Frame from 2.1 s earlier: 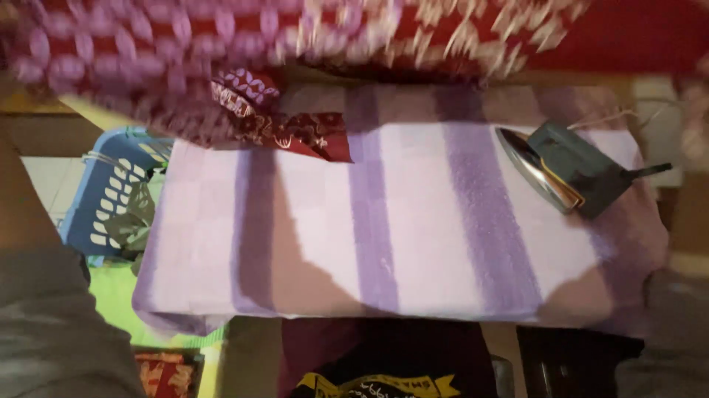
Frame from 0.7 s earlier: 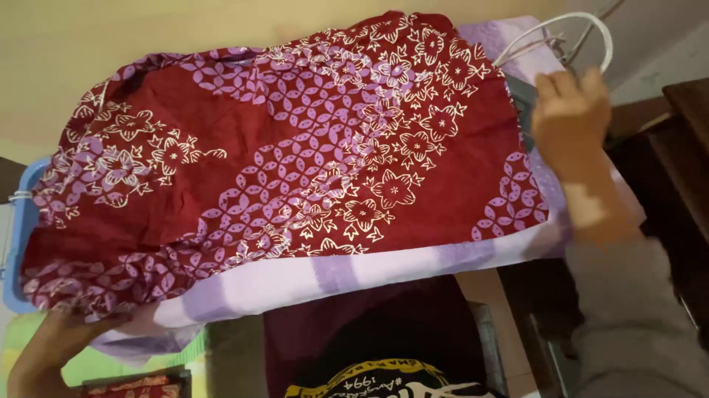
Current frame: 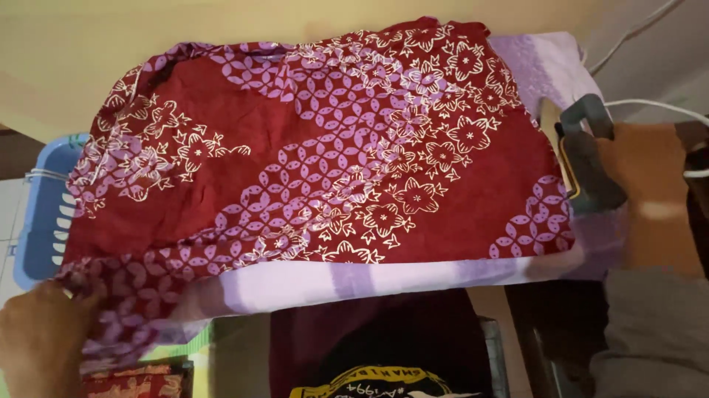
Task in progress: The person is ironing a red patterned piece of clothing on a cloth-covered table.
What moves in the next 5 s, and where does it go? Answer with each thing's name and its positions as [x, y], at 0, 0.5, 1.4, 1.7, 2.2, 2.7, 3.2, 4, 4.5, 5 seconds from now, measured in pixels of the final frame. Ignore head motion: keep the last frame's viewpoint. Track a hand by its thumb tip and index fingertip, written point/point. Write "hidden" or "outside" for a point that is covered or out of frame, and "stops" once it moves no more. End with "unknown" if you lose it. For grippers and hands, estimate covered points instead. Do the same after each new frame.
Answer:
red and purple patterned garment: [321, 160] [309, 166] [319, 155] [314, 154] [305, 162] stops
dark gray electric iron: [582, 157] [599, 155] [599, 155] [599, 155] [599, 155] [607, 165] [614, 231] [513, 250] [546, 153] [478, 240]
left hand: [107, 296]/[50, 309] [184, 147]/[155, 136] [247, 174]/[245, 155] [238, 156]/[238, 136] [394, 278]/[413, 234] [513, 290]/[541, 243] [500, 252]/[503, 212] [427, 254]/[421, 208] [426, 249]/[421, 205] [342, 207]/[358, 189]
right hand: [593, 136]/[622, 145] [493, 89]/[520, 64] [476, 111]/[476, 96] [498, 102]/[495, 97] [427, 237]/[427, 194] [590, 130]/[636, 127] [605, 196]/[638, 188] [481, 224]/[521, 220] [516, 118]/[560, 127] [446, 246]/[482, 221]

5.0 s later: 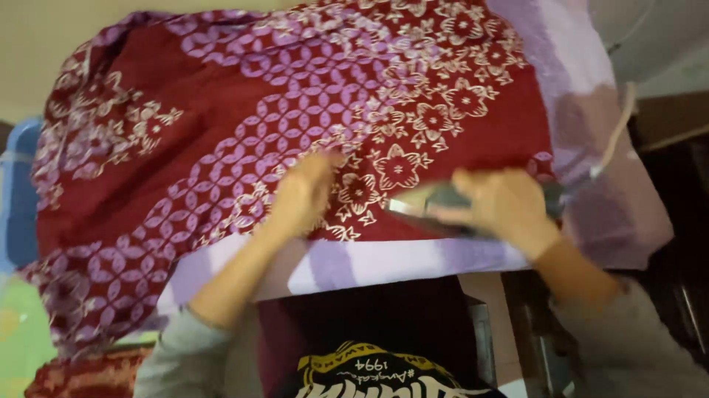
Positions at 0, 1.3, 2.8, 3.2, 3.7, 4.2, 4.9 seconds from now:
dark gray electric iron: [465, 207] [397, 211] [338, 215] [344, 184] [398, 143] [421, 172] [399, 167]
left hand: [322, 180]/[337, 160] [278, 246]/[271, 243] [208, 251]/[215, 257] [234, 217]/[238, 197] [299, 186]/[286, 152] [301, 188]/[291, 158] [291, 185]/[282, 154]
right hand: [432, 215]/[469, 187] [360, 225]/[386, 195] [303, 241]/[329, 195] [301, 211]/[337, 177] [363, 150]/[397, 129] [391, 188]/[411, 155] [361, 189]/[387, 158]

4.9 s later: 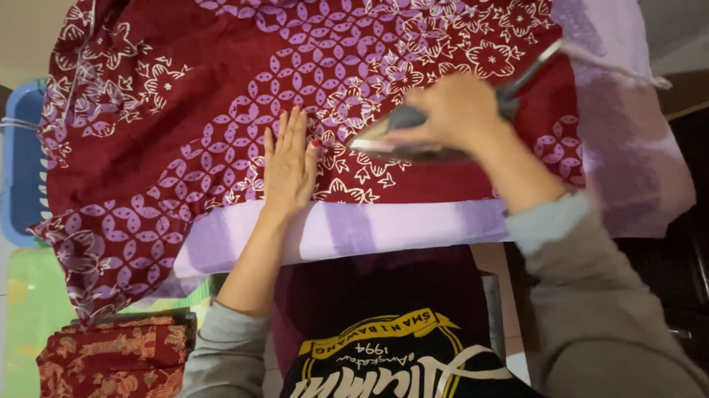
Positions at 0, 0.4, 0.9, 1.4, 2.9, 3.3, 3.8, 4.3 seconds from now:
dark gray electric iron: [427, 127] [470, 150] [418, 169] [401, 197] [439, 147] [387, 152] [591, 121] [673, 57]
left hand: [315, 144]/[305, 113] [321, 148]/[311, 118] [315, 148]/[307, 116] [314, 125]/[296, 98] [332, 185]/[315, 147] [297, 151]/[256, 119] [414, 169]/[398, 124] [424, 206]/[427, 168]
right hand: [387, 148]/[414, 118] [433, 161]/[469, 136] [383, 193]/[409, 155] [367, 197]/[392, 173] [404, 169]/[429, 129] [344, 150]/[370, 141] [540, 91]/[586, 90] [643, 9]/outside

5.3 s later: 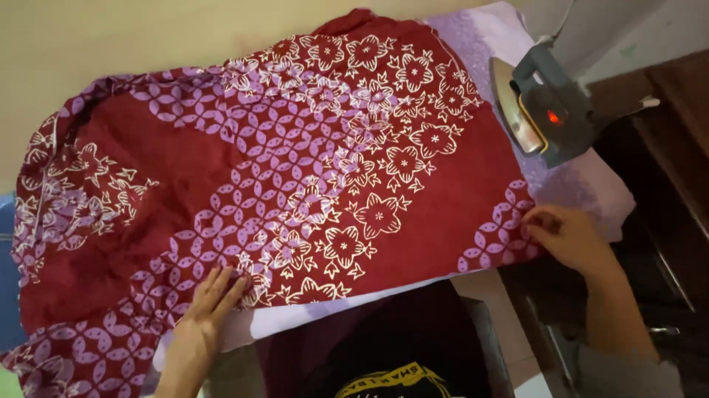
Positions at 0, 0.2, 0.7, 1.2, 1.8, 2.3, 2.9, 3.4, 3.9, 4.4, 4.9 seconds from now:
red and purple patterned garment: [266, 193] [256, 183] stops
dark gray electric iron: [541, 107] [541, 107] [536, 142] [465, 166] [461, 106] [442, 79] [442, 142] [433, 116] [383, 134] [359, 189] [317, 137]
left hand: [218, 314]/[244, 278] [287, 308]/[284, 258] [382, 203]/[387, 167] [410, 112]/[396, 99] [399, 169]/[403, 145] [404, 186]/[391, 132] [353, 159]/[351, 128] [316, 139]/[320, 121] [279, 150]/[270, 146] [263, 163]/[258, 143] [238, 177]/[241, 151]
right hand: [530, 224]/[529, 221] [534, 115]/[559, 112] [527, 95]/[542, 103] [432, 173]/[467, 157] [424, 118]/[458, 96] [404, 51]/[441, 56] [409, 159]/[444, 138] [399, 121]/[435, 114] [361, 150]/[394, 126] [339, 209]/[365, 186] [297, 150]/[330, 126]

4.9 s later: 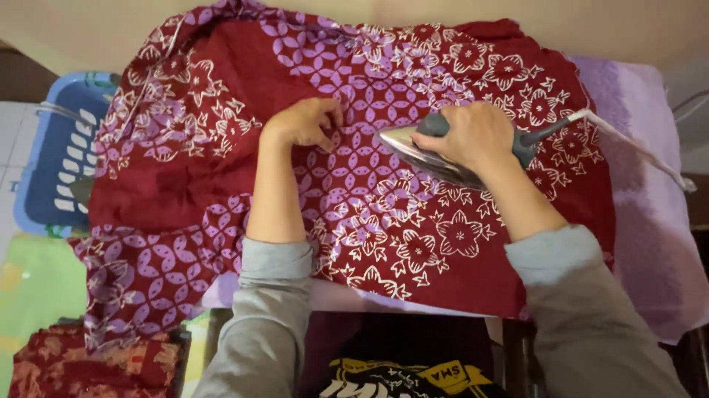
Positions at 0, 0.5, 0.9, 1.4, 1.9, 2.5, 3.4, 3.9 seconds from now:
dark gray electric iron: [452, 149] [396, 159] [371, 125] [448, 160] [412, 166] [406, 234] [290, 232] [386, 213]
left hand: [332, 151]/[343, 125] [266, 146]/[268, 123] [249, 143]/[250, 120] [370, 272]/[373, 253] [387, 294]/[381, 295] [214, 265]/[223, 262] [155, 301]/[162, 298] [215, 303]/[190, 300]
right hand: [413, 151]/[452, 137] [356, 167]/[389, 147] [323, 111]/[369, 108] [404, 153]/[446, 144] [366, 173]/[407, 155] [360, 259]/[406, 230] [235, 253]/[272, 218] [334, 225]/[381, 211]

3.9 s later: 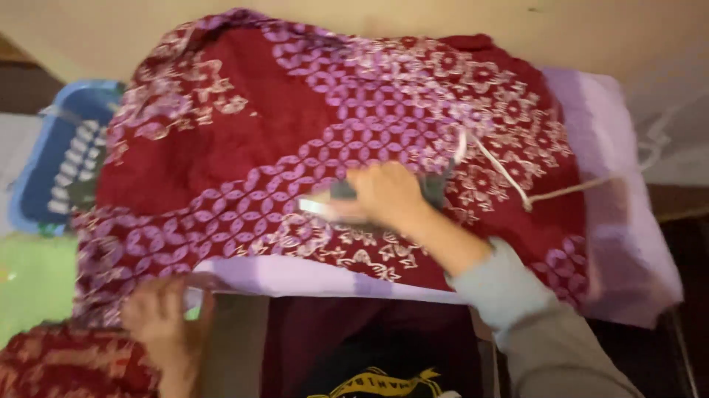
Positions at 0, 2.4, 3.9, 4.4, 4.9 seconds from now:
red and purple patterned garment: [327, 160] [325, 159] [310, 153] [305, 150] [312, 153]
dark gray electric iron: [371, 202] [456, 168] [393, 165] [378, 168] [377, 176]
left hand: [205, 284]/[181, 279] [104, 203]/[106, 161] [99, 224]/[86, 193] [49, 285]/[51, 281] [141, 145]/[136, 140]
right hand: [321, 208]/[366, 198] [486, 136]/[493, 112] [356, 144]/[395, 140] [337, 150]/[378, 156] [340, 166]/[378, 161]

